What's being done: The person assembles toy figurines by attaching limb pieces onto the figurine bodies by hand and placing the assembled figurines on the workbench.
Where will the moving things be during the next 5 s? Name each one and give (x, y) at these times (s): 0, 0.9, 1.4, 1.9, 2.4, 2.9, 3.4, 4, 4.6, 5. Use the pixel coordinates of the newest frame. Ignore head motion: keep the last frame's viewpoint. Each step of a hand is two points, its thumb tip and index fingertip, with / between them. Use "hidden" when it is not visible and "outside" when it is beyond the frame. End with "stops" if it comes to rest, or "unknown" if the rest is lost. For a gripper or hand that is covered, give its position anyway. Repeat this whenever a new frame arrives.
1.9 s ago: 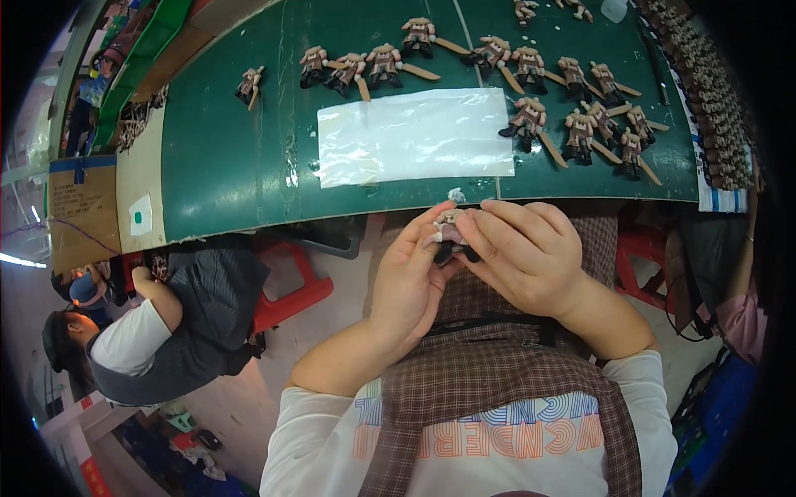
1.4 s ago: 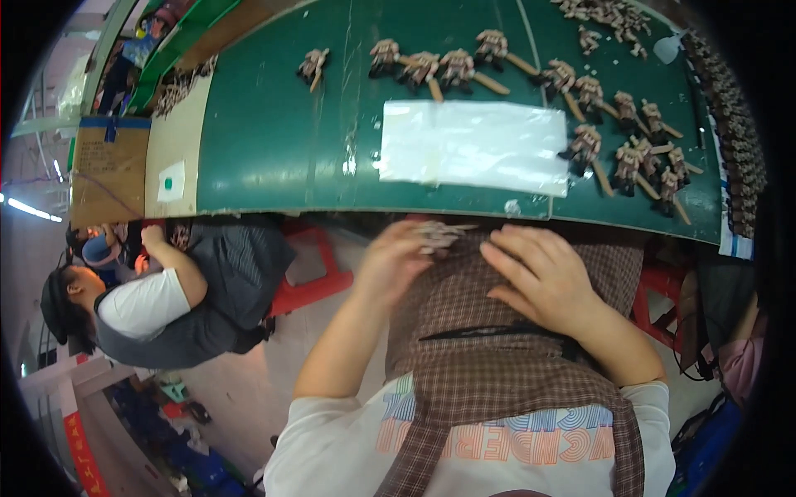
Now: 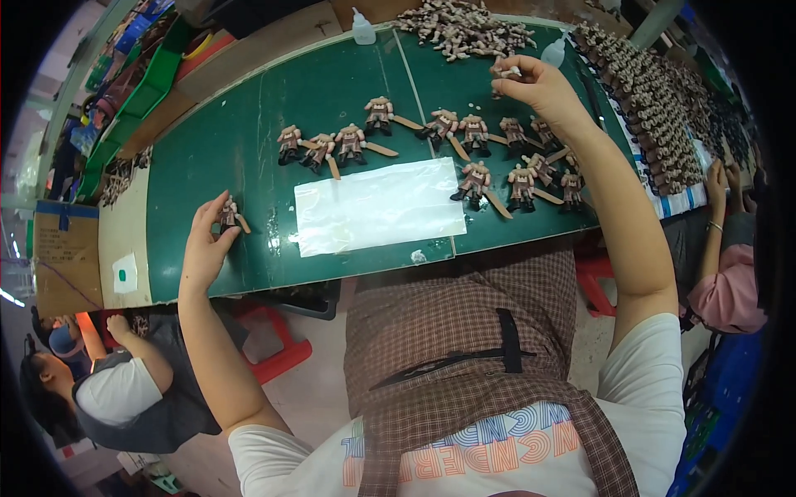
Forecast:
headless figurine body with sword: (229, 214) (366, 313) (389, 295) (379, 286) (402, 284) (409, 286) (392, 282) (401, 282) (412, 308) hidden
figurine arms piece: (507, 76) (479, 76) (372, 177) (375, 186) (416, 307) (426, 309) (402, 297) (405, 288) (411, 306) hidden
left hand: (233, 233)/(227, 193) (387, 353)/(375, 275) (399, 333)/(391, 263) (396, 325)/(376, 253) (422, 330)/(394, 248) (435, 345)/(405, 255) (378, 294)/(385, 248) (383, 285)/(387, 251) (393, 303)/(406, 282) (246, 268)/(250, 258)
right hand: (495, 82)/(492, 72) (490, 81)/(496, 73) (405, 181)/(397, 168) (408, 192)/(402, 182) (453, 303)/(443, 293) (464, 307)/(452, 294) (445, 297)/(431, 285) (428, 300)/(408, 265) (432, 322)/(415, 291) (439, 325)/(424, 307)

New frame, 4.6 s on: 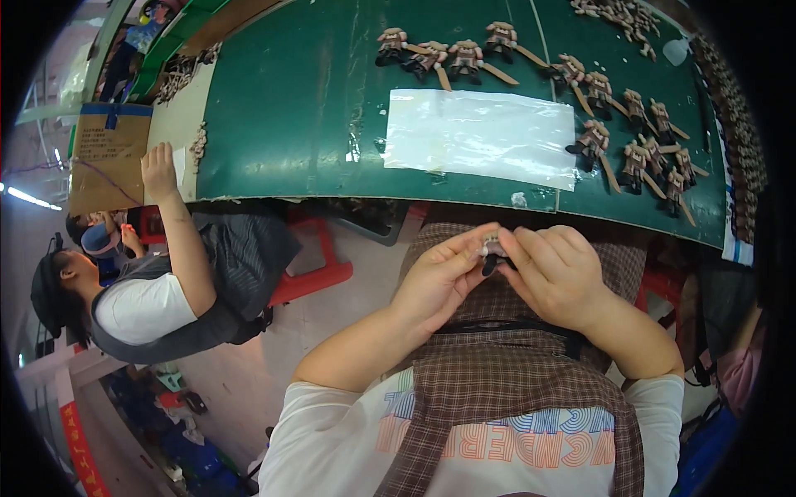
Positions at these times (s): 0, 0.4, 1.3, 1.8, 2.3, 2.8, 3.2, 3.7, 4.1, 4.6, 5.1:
headless figurine body with sword: (392, 46) (392, 46) (392, 46) (392, 46) (389, 53) (341, 75) (485, 208) (528, 221) (532, 227) (515, 219) (511, 215)
figurine arms piece: hidden hidden (564, 76) (552, 235) (497, 112) (478, 110) (531, 158) (535, 262) (537, 262) (522, 233) (511, 222)
left hand: (474, 240)/(490, 221) (309, 171)/(315, 162) (519, 243)/(522, 180) (550, 245)/(567, 202) (390, 81)/(385, 33) (357, 94)/(337, 63) (477, 259)/(479, 162) (516, 280)/(532, 182) (524, 290)/(538, 189) (497, 218)/(513, 177) (492, 214)/(502, 178)
right hand: (510, 273)/(507, 232) (520, 278)/(514, 253) (573, 118)/(574, 88) (576, 251)/(577, 223) (524, 133)/(534, 131) (508, 127)/(517, 120) (549, 185)/(557, 166) (562, 265)/(568, 256) (563, 266)/(567, 251) (548, 250)/(557, 232) (525, 249)/(531, 207)

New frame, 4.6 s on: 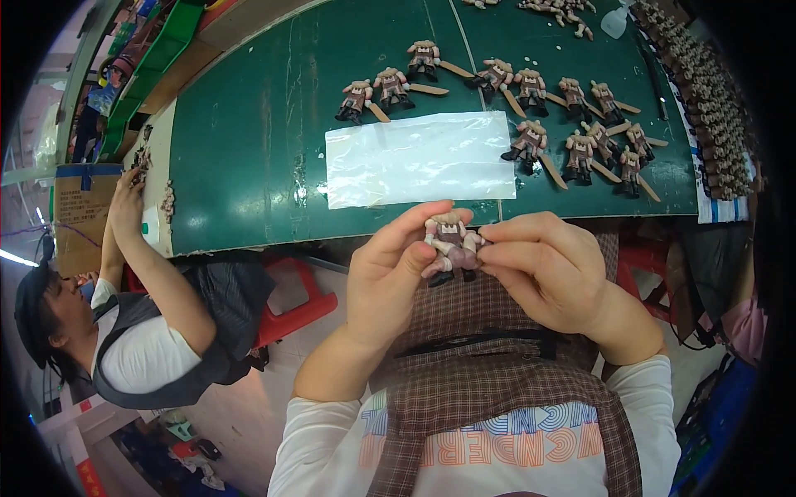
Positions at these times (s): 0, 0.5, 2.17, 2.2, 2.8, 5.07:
headless figurine body with sword: (354, 99) (354, 99) (354, 99) (354, 99) (363, 95) (444, 244)
figurine arms piece: hidden hidden outside outside (524, 11) (459, 266)
left hand: (430, 246)/(445, 200) (430, 240)/(440, 202) (376, 270)/(380, 262) (405, 280)/(411, 267) (366, 116)/(368, 73) (474, 323)/(445, 201)
right hand: (489, 267)/(491, 250) (471, 267)/(463, 228) (507, 25)/(480, 7) (501, 9)/outside (527, 1)/(523, 10) (508, 264)/(498, 252)

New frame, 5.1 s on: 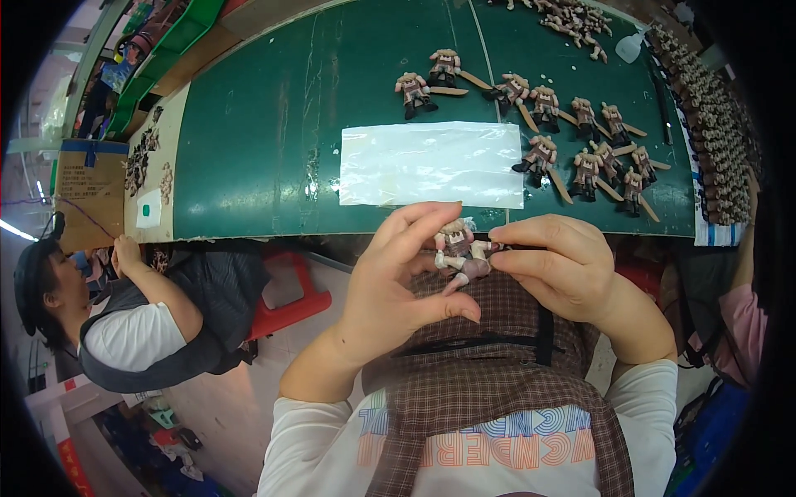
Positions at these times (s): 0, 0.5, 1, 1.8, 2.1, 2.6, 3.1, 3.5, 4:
figurine arms piece: (468, 267) (458, 269) (449, 262) hidden hidden hidden hidden hidden hidden
headless figurine body with sword: (413, 93) (413, 93) (413, 93) (413, 93) (413, 93) (420, 89) (352, 79) (397, 227) (421, 231)
figurine arms piece: hidden hidden hidden hidden (579, 65) (589, 50) (475, 104) (429, 138) (447, 161)
left hand: (477, 323)/(456, 205) (442, 266)/(451, 209) (432, 255)/(448, 220) (381, 280)/(386, 262) (409, 125)/(402, 84) (425, 112)/(412, 67) (367, 101)/(346, 58) (402, 269)/(396, 185) (436, 275)/(421, 194)
right hand: (512, 270)/(504, 257) (503, 275)/(495, 261) (477, 276)/(471, 239) (603, 57)/(585, 36) (599, 68)/(587, 51) (594, 60)/(592, 47) (509, 117)/(503, 105) (458, 145)/(459, 138) (485, 178)/(481, 165)

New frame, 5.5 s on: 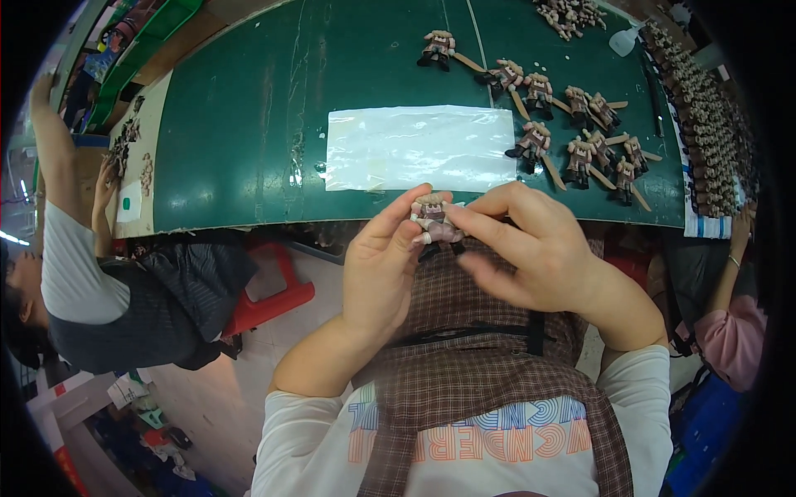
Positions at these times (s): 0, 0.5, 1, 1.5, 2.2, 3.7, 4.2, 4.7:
headless figurine body with sword: (434, 222) (443, 251) hidden hidden hidden hidden hidden hidden
figurine arms piece: (438, 231) (441, 251) hidden hidden hidden hidden hidden hidden
headless figurine body with sword: (438, 48) (438, 48) (438, 48) (435, 50) (369, 233) (464, 242) (439, 227) (437, 261)
figurine arms piece: hidden hidden hidden (522, 31) (422, 120) (470, 267) (443, 236) (434, 260)
left hand: (413, 223)/(425, 185) (424, 250)/(438, 217) (334, 250)/(328, 228) (435, 65)/(438, 31) (392, 271)/(379, 192) (463, 290)/(472, 200) (417, 228)/(436, 184) (421, 261)/(436, 230)
right hand: (471, 257)/(460, 217) (471, 266)/(461, 231) (564, 23)/(544, 6) (535, 38)/(541, 30) (454, 129)/(457, 122) (516, 270)/(510, 257) (484, 264)/(475, 229) (464, 279)/(447, 249)

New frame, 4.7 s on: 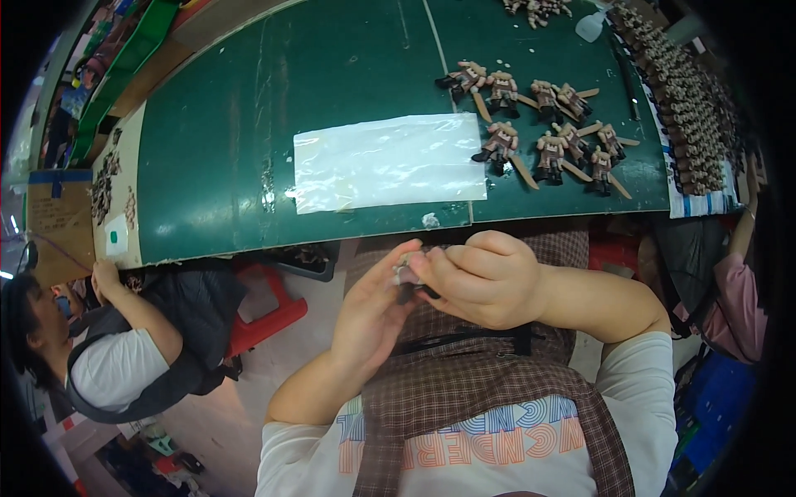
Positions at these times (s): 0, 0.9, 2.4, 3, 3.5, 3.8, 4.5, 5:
headless figurine body with sword: (465, 80) (465, 80) (465, 80) (465, 80) (465, 80) (465, 80) (402, 78) (385, 299)
figurine arms piece: hidden (510, 30) (479, 285) (479, 263) (520, 172) (453, 208) (564, 153) (377, 143)
few small figurine parts: hidden hidden (367, 70) (191, 166) (140, 213) (140, 213) (140, 213) hidden
left hand: (397, 276)/(411, 241) (433, 158)/(446, 142) (342, 40)/(389, 41) (179, 167)/(159, 175) (237, 167)/(224, 149) (397, 129)/(402, 87) (432, 122)/(405, 63) (396, 345)/(398, 264)
right hand: (441, 289)/(418, 263) (517, 40)/(526, 31) (487, 291)/(489, 265) (485, 273)/(484, 247) (539, 192)/(527, 173) (486, 226)/(480, 207) (569, 179)/(564, 167) (409, 155)/(417, 146)

